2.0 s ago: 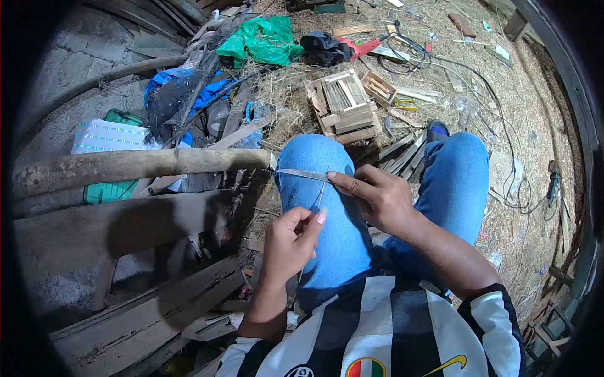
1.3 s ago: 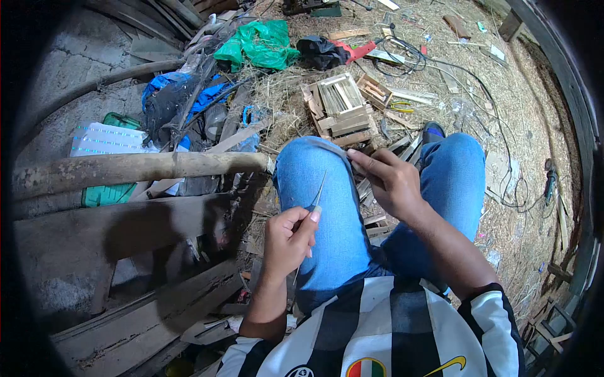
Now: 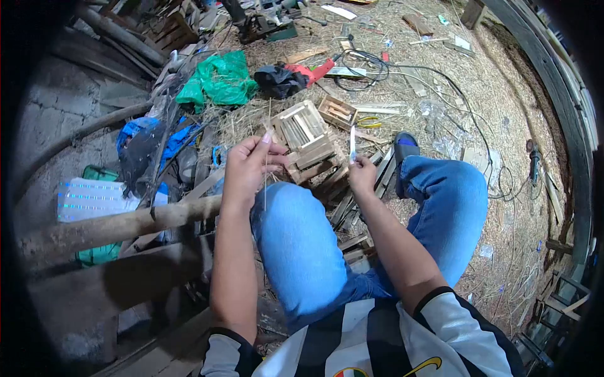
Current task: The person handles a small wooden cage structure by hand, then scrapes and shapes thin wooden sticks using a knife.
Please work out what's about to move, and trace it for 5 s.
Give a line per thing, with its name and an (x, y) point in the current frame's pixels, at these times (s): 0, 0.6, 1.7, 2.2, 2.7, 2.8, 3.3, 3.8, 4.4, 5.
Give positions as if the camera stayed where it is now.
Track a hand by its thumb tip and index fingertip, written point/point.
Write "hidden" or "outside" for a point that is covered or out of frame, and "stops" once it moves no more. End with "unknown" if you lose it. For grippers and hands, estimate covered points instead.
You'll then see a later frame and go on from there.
knife with dark handle: (353, 151) (335, 142) stops
thin shaved wooden stick: (266, 156) (275, 129) (289, 142) (281, 142) (283, 146) (283, 147) (281, 141) (292, 125) (294, 130) hidden
left hand: (266, 136)/(275, 147) (278, 127)/(278, 136) (290, 138)/(289, 144) (282, 138)/(280, 140) (284, 141)/(284, 148) (284, 141)/(284, 148) (282, 137)/(282, 143) (296, 123)/(292, 128) (295, 125)/(290, 133) (311, 110)/(298, 118)
right hand: (350, 158)/(352, 158) (338, 143)/(339, 139) (359, 146)/(361, 148) (357, 157)/(361, 160) (355, 165)/(358, 167) (355, 166)/(357, 168) (354, 169)/(358, 171) (352, 170)/(356, 171) (353, 162)/(356, 164) (368, 162)/(370, 164)

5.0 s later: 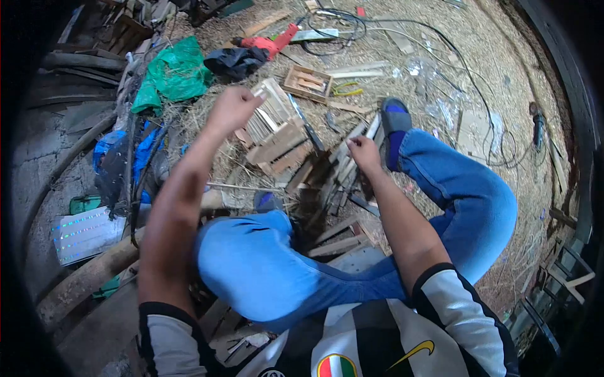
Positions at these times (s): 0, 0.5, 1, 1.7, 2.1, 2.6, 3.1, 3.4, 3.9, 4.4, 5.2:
thin pale wooden stick: hidden hidden hidden (261, 190) (252, 182) (251, 186) (276, 189) (280, 189) (279, 188) (283, 188) (221, 186)
darker bamboo stick: (236, 187) (236, 187) (236, 187) (236, 187) (236, 187) (236, 187) (236, 187) (236, 187) (204, 194) (245, 210) (245, 210)
left hand: (263, 99)/(251, 111) (331, 173)/(319, 182) (270, 184)/(266, 185) (265, 191)/(263, 191) (277, 202)/(273, 199) (256, 196)/(261, 194) (255, 193)/(255, 192) (240, 193)/(237, 192) (239, 177)/(232, 174) (227, 185)/(226, 181) (196, 169)/(198, 165)
right hand: (348, 142)/(351, 142) (339, 150)/(342, 150) (295, 183)/(300, 180) (261, 189)/(264, 182) (259, 191)/(257, 182) (264, 195)/(260, 186) (292, 196)/(291, 192) (293, 194)/(293, 188) (291, 195)/(293, 188) (293, 195)/(293, 188) (233, 196)/(238, 198)

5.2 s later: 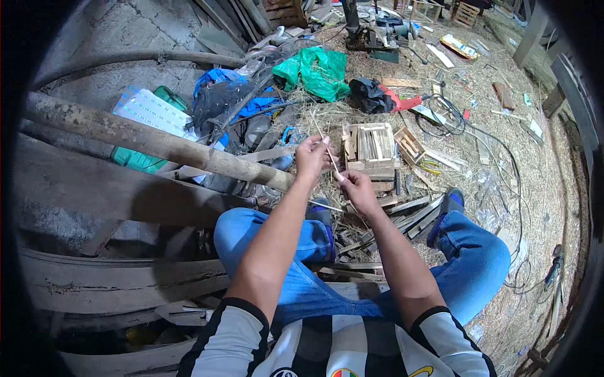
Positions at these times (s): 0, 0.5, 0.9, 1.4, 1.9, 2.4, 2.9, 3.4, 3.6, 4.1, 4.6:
knife with dark handle: (396, 179) (396, 179) (396, 179) (396, 179) (396, 179) (396, 179) (396, 179) (399, 172) (401, 176) (433, 107) (378, 72)
thin pale wooden stick: (334, 164) (330, 163) (326, 165) (339, 167) (365, 163) (378, 146) (356, 153) (371, 172) (374, 173) (371, 141) (339, 93)
left hand: (328, 140)/(327, 140) (305, 119)/(309, 124) (294, 120)/(301, 123) (316, 122)/(317, 126) (366, 140)/(365, 153) (381, 139)/(384, 145) (357, 147)/(366, 153) (373, 163)/(380, 169) (374, 163)/(382, 168) (372, 145)/(383, 147) (334, 103)/(354, 106)
right hand: (338, 176)/(337, 181) (343, 182)/(339, 190) (344, 182)/(337, 190) (350, 177)/(342, 184) (369, 165)/(363, 173) (418, 168)/(414, 174) (407, 171)/(406, 179) (398, 184)/(403, 178) (401, 185)/(404, 181) (419, 134)/(421, 121) (385, 96)/(384, 92)

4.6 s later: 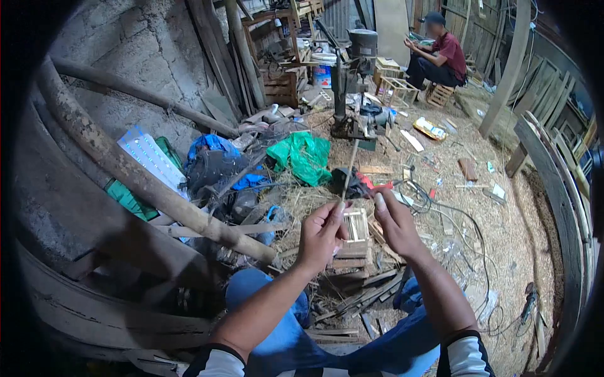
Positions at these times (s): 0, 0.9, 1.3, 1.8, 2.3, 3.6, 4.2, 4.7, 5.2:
knife with dark handle: (370, 187) (349, 199) (345, 204) (330, 209) (330, 220) (338, 217) (333, 221) (355, 194) (340, 192)
thin pale wooden stick: (343, 199) (349, 193) (344, 201) (329, 206) (333, 211) (338, 212) (334, 216) (333, 215) (324, 221)
left hand: (340, 207)/(351, 207) (346, 204)/(351, 202) (342, 209)/(349, 210) (324, 213)/(334, 219) (327, 220)/(337, 227) (330, 218)/(340, 230) (330, 220)/(340, 228) (330, 221)/(339, 232) (321, 224)/(329, 235)
right hand: (373, 203)/(371, 198) (357, 202)/(362, 197) (353, 206)/(358, 202) (343, 211)/(347, 205) (341, 217)/(350, 212) (353, 212)/(358, 205) (350, 219)/(356, 214) (365, 197)/(376, 196) (353, 193)/(363, 192)

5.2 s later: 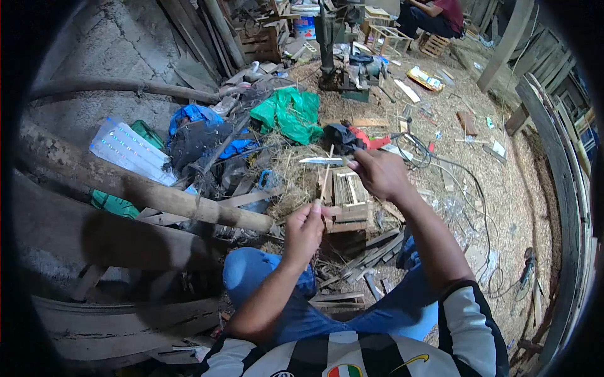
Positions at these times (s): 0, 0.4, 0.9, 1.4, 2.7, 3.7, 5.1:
knife with dark handle: (336, 161) (332, 165) (282, 215) (274, 205) (282, 225) (286, 226) (288, 237)
thin pale wooden stick: (321, 200) (300, 207) (288, 210) (269, 234) (282, 230) (290, 237) (294, 243)
left hand: (318, 203)/(328, 215) (300, 206)/(312, 213) (286, 217)/(298, 217) (268, 239)/(282, 241) (281, 236)/(289, 231) (287, 239)/(299, 237) (292, 244)/(304, 251)
right hand: (352, 163)/(363, 160) (347, 172)/(356, 170) (303, 214)/(309, 203) (293, 205)/(299, 196) (301, 218)/(307, 210) (303, 221)/(311, 214) (304, 234)/(311, 224)

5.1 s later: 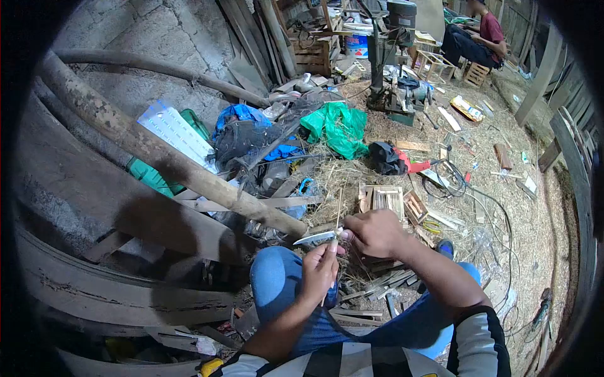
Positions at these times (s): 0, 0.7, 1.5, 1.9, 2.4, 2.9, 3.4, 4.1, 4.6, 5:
knife with dark handle: (330, 236) (330, 235) (330, 236) (350, 197) (334, 226) (368, 179) (380, 178) (415, 172) stops
thin pale wooden stick: (334, 243) (333, 244) (333, 244) (330, 245) (331, 244) (337, 252) (356, 247) (385, 226) (383, 226) (384, 231)
left hand: (333, 244)/(342, 252) (333, 246)/(341, 253) (332, 243)/(341, 252) (331, 245)/(337, 254) (332, 243)/(339, 249) (337, 253)/(345, 258) (356, 246)/(362, 251) (389, 225)/(391, 229) (387, 223)/(388, 228) (378, 226)/(385, 228)
right hand: (346, 235)/(354, 227) (348, 234)/(356, 226) (347, 232)/(355, 224) (363, 201)/(374, 200) (353, 225)/(361, 219) (377, 185)/(386, 188) (374, 185)/(382, 194) (410, 176)/(418, 186) stops

